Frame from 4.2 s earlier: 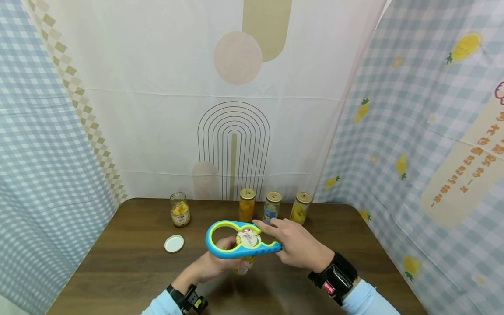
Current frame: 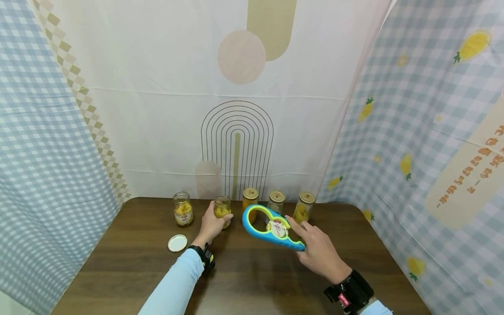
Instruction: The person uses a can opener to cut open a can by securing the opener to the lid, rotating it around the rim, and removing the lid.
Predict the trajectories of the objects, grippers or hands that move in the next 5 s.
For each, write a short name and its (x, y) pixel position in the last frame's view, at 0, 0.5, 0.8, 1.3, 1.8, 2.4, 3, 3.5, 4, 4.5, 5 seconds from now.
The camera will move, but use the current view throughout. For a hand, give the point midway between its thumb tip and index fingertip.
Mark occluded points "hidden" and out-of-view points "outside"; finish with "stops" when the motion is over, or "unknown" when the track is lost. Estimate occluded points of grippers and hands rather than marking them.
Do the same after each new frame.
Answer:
blue and green jar opener: (272, 227) (271, 227) (272, 228) (270, 229) (271, 226) (268, 225) (267, 226) (267, 225) (256, 226) (249, 228) (248, 229)
white printed jar lid: (277, 229) (276, 229) (277, 230) (275, 231) (275, 229) (273, 228) (272, 229) (272, 228) (262, 228) (255, 230) (254, 231)
left hand: (225, 206) (225, 202) (226, 202) (225, 203) (222, 208) (225, 240) (219, 260) (226, 257) (254, 229) (254, 220) (253, 219)
right hand: (293, 232) (293, 232) (292, 233) (292, 234) (292, 232) (290, 230) (289, 231) (289, 230) (280, 229) (273, 229) (271, 229)

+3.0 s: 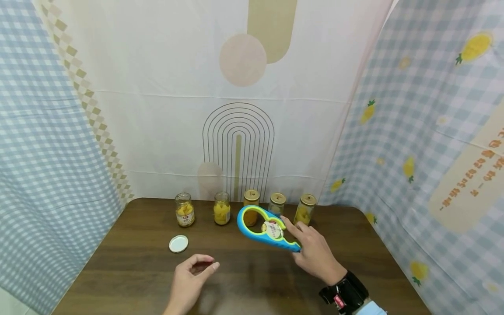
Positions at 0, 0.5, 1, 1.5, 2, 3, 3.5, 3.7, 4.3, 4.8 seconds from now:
blue and green jar opener: (268, 227) (267, 227) (257, 228) (250, 229) (249, 230) (279, 216) (283, 221) stops
white printed jar lid: (272, 230) (272, 229) (262, 229) (255, 231) (255, 232) (227, 237) (214, 249) stops
left hand: (219, 261) (227, 258) (254, 231) (255, 221) (254, 220) (233, 235) (221, 246) stops
right hand: (289, 233) (289, 232) (280, 230) (273, 230) (271, 230) (300, 221) (302, 227) stops

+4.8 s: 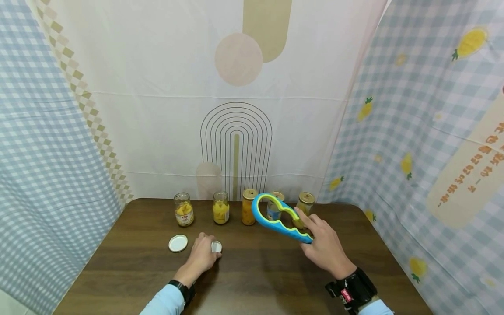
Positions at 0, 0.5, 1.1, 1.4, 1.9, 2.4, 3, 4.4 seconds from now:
white printed jar lid: (215, 248) (216, 238) stops
left hand: (221, 247) (222, 238) (224, 236) (223, 234) (221, 229) (228, 248) (228, 259) (248, 209)

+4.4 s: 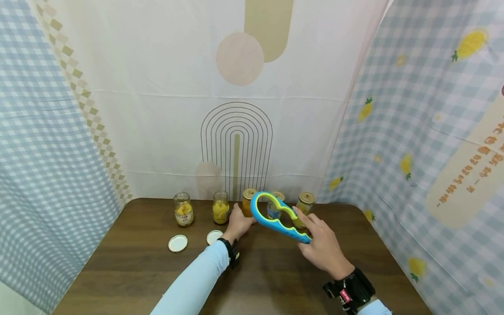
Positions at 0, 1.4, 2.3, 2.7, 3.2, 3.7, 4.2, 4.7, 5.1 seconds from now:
blue and green jar opener: (279, 216) (277, 219) (277, 219) (275, 219) (257, 221) (252, 225) (253, 224) (254, 228) (254, 232)
glass jar of orange fruit: (247, 207) (248, 207) (243, 240) (242, 242) (250, 239) (251, 242) (252, 243) (253, 247) (253, 252)
gold jar lid: (250, 193) (250, 195) (244, 224) (243, 227) (253, 224) (257, 225) (258, 225) (259, 229) (258, 231)
left hand: (248, 209) (256, 208) (250, 236) (249, 237) (257, 237) (259, 238) stops
right hand: (298, 223) (296, 226) (295, 226) (293, 226) (278, 227) (274, 229) stops

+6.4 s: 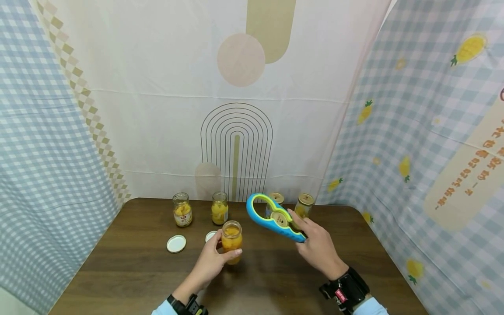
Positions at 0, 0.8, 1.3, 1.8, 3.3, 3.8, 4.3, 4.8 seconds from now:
glass jar of orange fruit: (232, 242) (242, 232) (244, 227) (245, 221) (247, 208) stops
left hand: (239, 238) (249, 231) (250, 227) (252, 219) (251, 209) (246, 217) (241, 239) (238, 245)

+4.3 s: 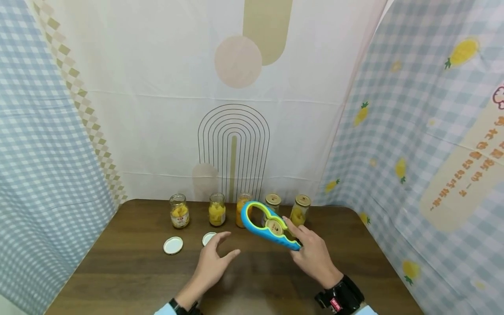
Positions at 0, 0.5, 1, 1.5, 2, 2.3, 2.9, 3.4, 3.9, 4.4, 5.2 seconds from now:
blue and green jar opener: (270, 225) (270, 225) (268, 225) (256, 226) (255, 229) (255, 228) (263, 222) (282, 223) stops
gold jar lid: (274, 227) (275, 227) (273, 227) (261, 229) (260, 232) (261, 231) (253, 233) (233, 251) (226, 259) (234, 263) (246, 252)
left hand: (238, 239) (235, 246) (241, 253) (255, 220) (261, 223) (261, 222) (258, 226) (243, 249) (235, 258) (244, 262) (251, 255)
right hand: (290, 232) (290, 233) (290, 231) (277, 230) (274, 232) (275, 231) (284, 227) (302, 230) (304, 231) (304, 230) (299, 231)

